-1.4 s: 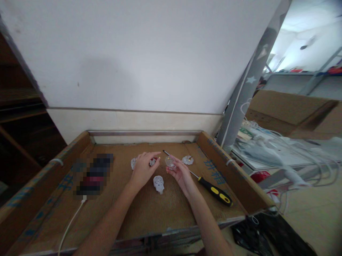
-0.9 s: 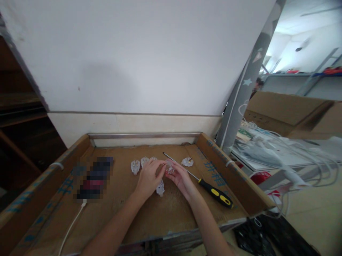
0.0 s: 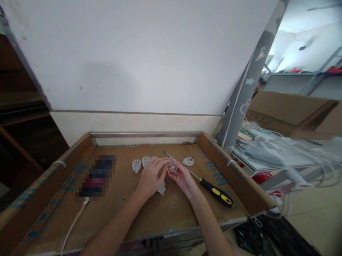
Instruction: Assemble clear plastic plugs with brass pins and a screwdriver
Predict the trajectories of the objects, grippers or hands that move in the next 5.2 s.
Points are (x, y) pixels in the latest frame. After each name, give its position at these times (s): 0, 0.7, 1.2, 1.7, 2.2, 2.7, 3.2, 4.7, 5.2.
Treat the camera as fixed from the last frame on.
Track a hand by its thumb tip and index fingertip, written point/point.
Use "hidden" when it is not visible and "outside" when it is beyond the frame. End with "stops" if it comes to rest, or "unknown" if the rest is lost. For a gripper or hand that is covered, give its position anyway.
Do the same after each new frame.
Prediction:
clear plastic plug housing: (161, 188) (161, 188) (161, 188) (161, 188) (161, 188) (161, 188) (159, 185) (158, 169) (157, 169)
clear plug insert with brass pins: (172, 167) (174, 164) (166, 166) (166, 166) (166, 166) (169, 171) (171, 164) (158, 171) (158, 171)
left hand: (165, 166)/(171, 162) (163, 170)/(167, 168) (162, 164)/(163, 155) (163, 166)/(165, 156) (163, 164)/(164, 158) (166, 167)/(168, 162) (161, 194)/(159, 171) (159, 175)/(158, 162) (158, 177)/(159, 162)
right hand: (174, 163)/(170, 159) (176, 162)/(176, 157) (169, 167)/(168, 158) (168, 168)/(167, 160) (169, 167)/(166, 160) (171, 167)/(168, 165) (176, 164)/(172, 161) (164, 170)/(161, 165) (162, 171)/(160, 165)

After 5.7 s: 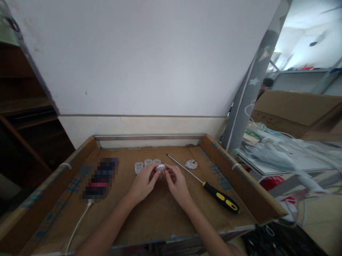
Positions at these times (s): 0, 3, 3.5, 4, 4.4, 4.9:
clear plastic plug housing: (161, 168) (159, 196) stops
black and yellow screwdriver: (211, 189) hidden hidden hidden (235, 202) (174, 138)

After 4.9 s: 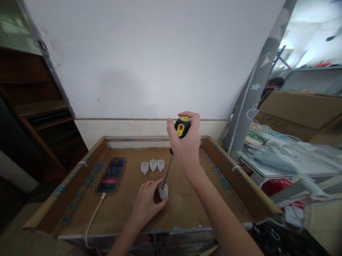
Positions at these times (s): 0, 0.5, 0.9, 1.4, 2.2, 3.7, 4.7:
black and yellow screwdriver: (176, 144) (186, 148) (171, 149) (172, 153) (169, 152) (186, 155) (186, 159)
left hand: (164, 198)/(163, 180) (164, 198)/(163, 179) (167, 199)/(163, 183) (167, 198)/(163, 184) (163, 199)/(160, 185) (156, 179)/(157, 175) (158, 181)/(160, 175)
right hand: (169, 121)/(176, 120) (188, 122)/(188, 121) (166, 124)/(170, 125) (163, 137)/(175, 133) (169, 138)/(177, 138) (188, 137)/(202, 141) (187, 141)/(200, 144)

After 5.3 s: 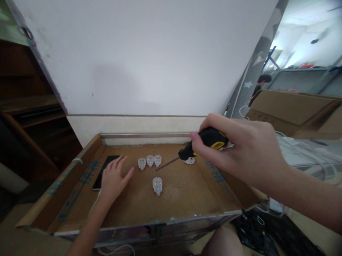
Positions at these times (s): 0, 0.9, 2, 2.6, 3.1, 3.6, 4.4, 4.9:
black and yellow screwdriver: (190, 151) (192, 154) (181, 157) (168, 149) (168, 148) (167, 147) (165, 148) (168, 147)
left hand: (133, 169)/(129, 159) (162, 190)/(161, 173) (163, 190)/(161, 171) (163, 190)/(161, 172) (162, 189)/(161, 172) (158, 187)/(160, 173) stops
right hand: (192, 133)/(204, 138) (195, 137)/(206, 140) (181, 141)/(193, 144) (163, 136)/(153, 126) (160, 137)/(162, 126) (160, 135)/(157, 127) (156, 134)/(154, 127) (160, 130)/(157, 124)

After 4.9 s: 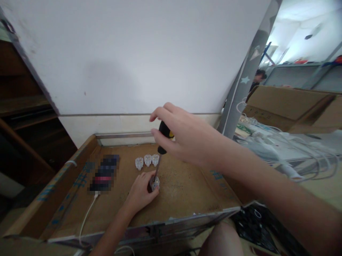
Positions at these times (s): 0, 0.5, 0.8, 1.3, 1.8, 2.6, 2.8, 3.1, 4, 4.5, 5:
right hand: (154, 129)/(151, 123) (144, 134)/(139, 126) (149, 134)/(135, 128) (145, 127)/(150, 122) (144, 131)/(149, 123) (157, 125)/(157, 124) (156, 127)/(156, 127) (155, 126)/(156, 126) (158, 135)/(162, 129) (158, 139)/(149, 130) (162, 141)/(158, 136)

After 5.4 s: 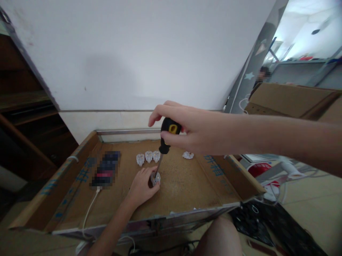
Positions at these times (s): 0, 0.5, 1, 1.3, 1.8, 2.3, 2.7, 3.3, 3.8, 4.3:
black and yellow screwdriver: (165, 145) (164, 143) (164, 144) (166, 144) (164, 148) (165, 143) (163, 142) (163, 145) (158, 153) (164, 147)
right hand: (162, 135)/(154, 131) (161, 139)/(156, 134) (162, 141)/(156, 136) (157, 131)/(160, 121) (155, 140)/(148, 127) (157, 126)/(157, 115) (157, 128)/(151, 115) (150, 127)/(146, 118) (146, 140)/(132, 132) (154, 130)/(148, 124)

